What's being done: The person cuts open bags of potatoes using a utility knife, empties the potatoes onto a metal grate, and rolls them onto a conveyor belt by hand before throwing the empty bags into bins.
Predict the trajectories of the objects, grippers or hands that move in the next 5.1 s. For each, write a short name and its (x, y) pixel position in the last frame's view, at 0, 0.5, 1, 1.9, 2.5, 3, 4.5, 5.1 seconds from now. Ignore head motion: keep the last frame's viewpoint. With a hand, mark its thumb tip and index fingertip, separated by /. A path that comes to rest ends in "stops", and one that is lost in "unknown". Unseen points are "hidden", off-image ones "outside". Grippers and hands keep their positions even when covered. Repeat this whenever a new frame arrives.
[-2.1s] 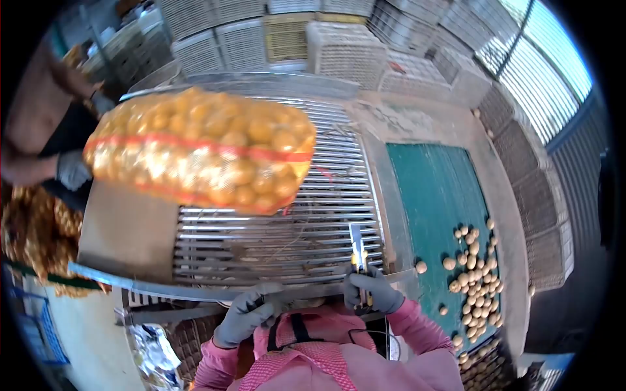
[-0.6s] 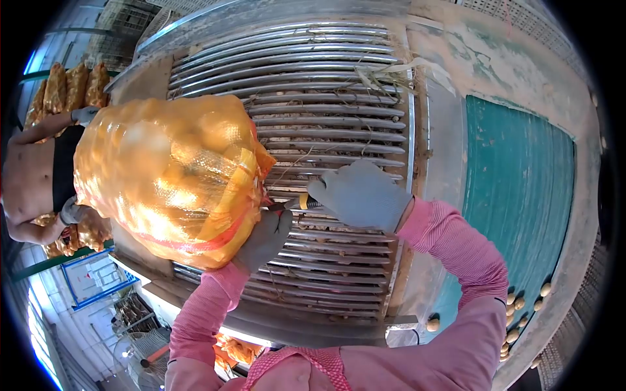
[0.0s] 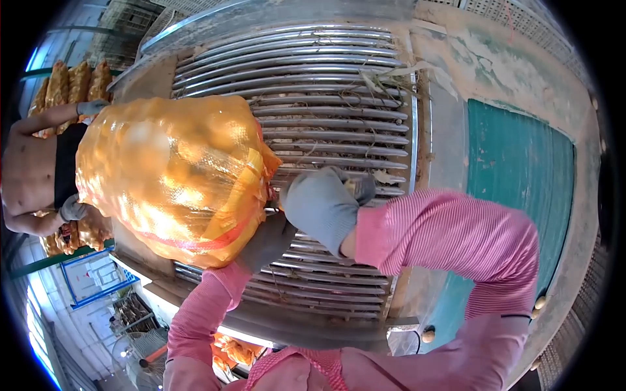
yellow and black utility knife: (277, 203) (353, 163) (322, 222) (316, 220) (365, 262) (412, 214) (157, 338) (173, 334)
orange mesh potato bag: (174, 179) (187, 177) (186, 173) (184, 171) (109, 180) stops
white printed wrapper: hidden (304, 193) (304, 193) (304, 193) (304, 193) (360, 228) (177, 332) (192, 310)
red tie string: (270, 198) (288, 224) (284, 230) (283, 235) (310, 305) (197, 324) hidden hidden
left hand: (287, 223)/(291, 213) (283, 238)/(289, 231) (287, 242)/(275, 236) (286, 251)/(270, 250) (287, 317)/(284, 305) (228, 329)/(228, 329) (182, 361)/(183, 343) (198, 330)/(194, 328)
right hand: (303, 202)/(305, 192) (363, 173)/(365, 166) (326, 233)/(339, 227) (320, 234)/(335, 230) (369, 274)/(376, 264) (395, 237)/(410, 221) (168, 342)/(157, 332) (175, 339)/(173, 327)

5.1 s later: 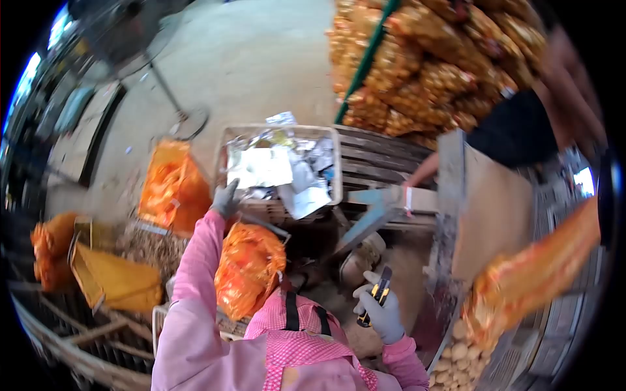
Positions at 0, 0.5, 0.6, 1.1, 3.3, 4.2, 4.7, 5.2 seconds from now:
yellow and black utility knife: (377, 295) (392, 354) (390, 361) outside hidden hidden (345, 326) (372, 338)
orange mesh potato bag: (528, 279) (528, 279) (528, 279) (528, 279) outside (319, 323) (260, 287) (259, 272)
left hand: (239, 193)/(237, 181) (400, 288)/(412, 286) (413, 311)/(427, 313) (501, 319)/(523, 287) outside (323, 332)/(327, 321) (270, 307)/(254, 295) (259, 265)/(255, 262)
right hand: (365, 296)/(369, 276) (384, 354)/(385, 340) (382, 361)/(383, 348) (401, 390)/(401, 383) outside (346, 337)/(341, 323) (340, 329)/(332, 324) (365, 345)/(362, 333)

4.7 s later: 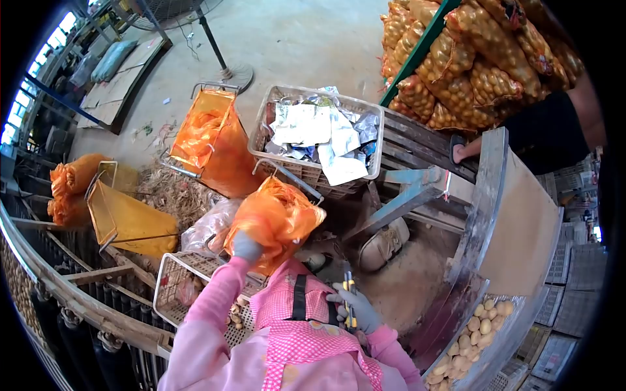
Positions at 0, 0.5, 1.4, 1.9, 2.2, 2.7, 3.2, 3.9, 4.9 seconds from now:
yellow and black utility knife: (348, 291) (371, 317) outside outside outside outside outside outside outside
pile of potatoes: (471, 340) (471, 340) (471, 340) (439, 379) outside outside (462, 381) outside hidden
scrap of dry straw: hidden hidden hidden hidden hidden hidden (477, 347) hidden (416, 325)
left hand: (276, 249)/(264, 232) (278, 214)/(275, 211) (482, 335)/(500, 324) (430, 369)/(462, 362) outside (469, 369)/(483, 366) (450, 385)/(458, 382) (449, 358)/(465, 349) (380, 330)/(383, 322)
right hand: (342, 291)/(335, 286) (361, 322)/(362, 308) outside outside outside outside outside outside outside

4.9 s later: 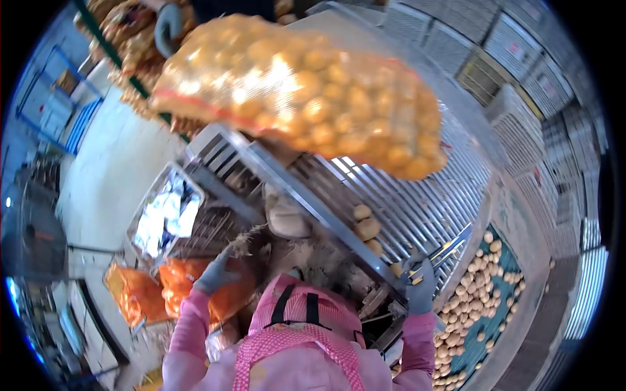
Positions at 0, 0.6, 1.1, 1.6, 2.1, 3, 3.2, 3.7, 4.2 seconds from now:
yellow and black utility knife: (438, 256) (474, 221) (483, 218) (465, 186) (449, 184) (443, 158) (440, 155) (442, 161) hidden
orange mesh potato bag: (303, 98) (303, 98) (325, 85) (328, 90) (330, 91) (322, 108) stops
left hand: (233, 276)/(230, 267) (317, 233)/(318, 216) (463, 152)/(467, 146) (445, 163)/(443, 161) (440, 168)/(438, 168) (446, 169)/(443, 170) (449, 167)/(446, 168) stops
right hand: (419, 265)/(421, 250) (463, 225)/(461, 218) (477, 220)/(474, 216) (464, 192)/(458, 188) (452, 189)/(445, 189) (451, 162)/(448, 162) (450, 162)/(447, 164) (452, 168)/(449, 171) (455, 179)/(452, 181)

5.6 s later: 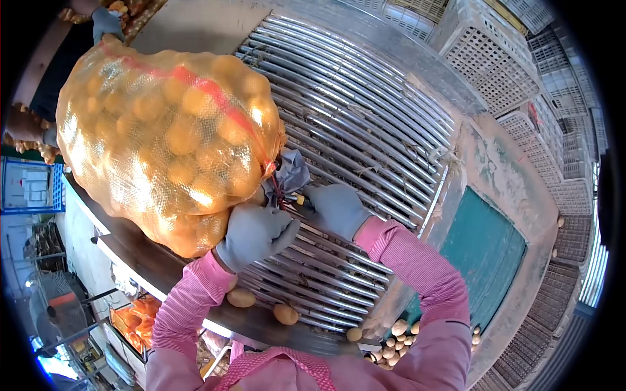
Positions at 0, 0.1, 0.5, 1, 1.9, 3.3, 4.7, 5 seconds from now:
yellow and black utility knife: (300, 199) (309, 199) (376, 227) (319, 236) (155, 308) (190, 336) (326, 339) (332, 335)
orange mesh potato bag: (168, 147) (169, 147) (176, 146) (167, 123) stops
crumpled grey wrapper: (289, 174) (289, 174) (289, 174) (285, 240) (119, 304) hidden hidden hidden
left hand: (296, 224)/(280, 231) (294, 233)/(281, 238) (283, 296)/(275, 293) (286, 332)/(284, 316) (121, 332)/(121, 321) (131, 280)/(119, 274) (123, 245)/(105, 202) (128, 143)/(108, 98)
right hand: (304, 209)/(314, 202) (319, 209)/(328, 203) (354, 240)/(358, 222) (307, 256)/(311, 232) (153, 311)/(148, 294) (180, 331)/(185, 318) (330, 335)/(342, 325) (341, 332)/(351, 322)

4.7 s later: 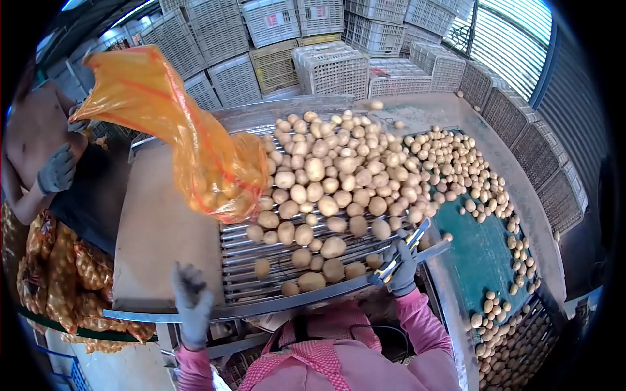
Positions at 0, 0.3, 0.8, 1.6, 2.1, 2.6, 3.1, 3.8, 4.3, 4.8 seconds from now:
yellow and black utility knife: (404, 250) (405, 247) (398, 242) (326, 262) (429, 203) (431, 182) (351, 240) outside (314, 375) (309, 375)
orange mesh potato bag: (186, 137) (186, 137) (172, 157) (245, 214) (382, 177) (395, 181) outside outside outside outside
left hand: (211, 292)/(180, 263) (185, 216)/(151, 196) (220, 149)/(215, 152) (277, 268)/(222, 268) (402, 221)/(392, 192) (320, 193)/(314, 171) (295, 366)/(261, 348) outside outside outside
right hand: (401, 241)/(399, 231) (405, 236)/(403, 228) (392, 232)/(393, 224) (331, 278)/(313, 270) (434, 181)/(423, 168) (430, 163)/(417, 152) (338, 258)/(320, 233) outside (320, 383)/(317, 377) (313, 384)/(311, 376)

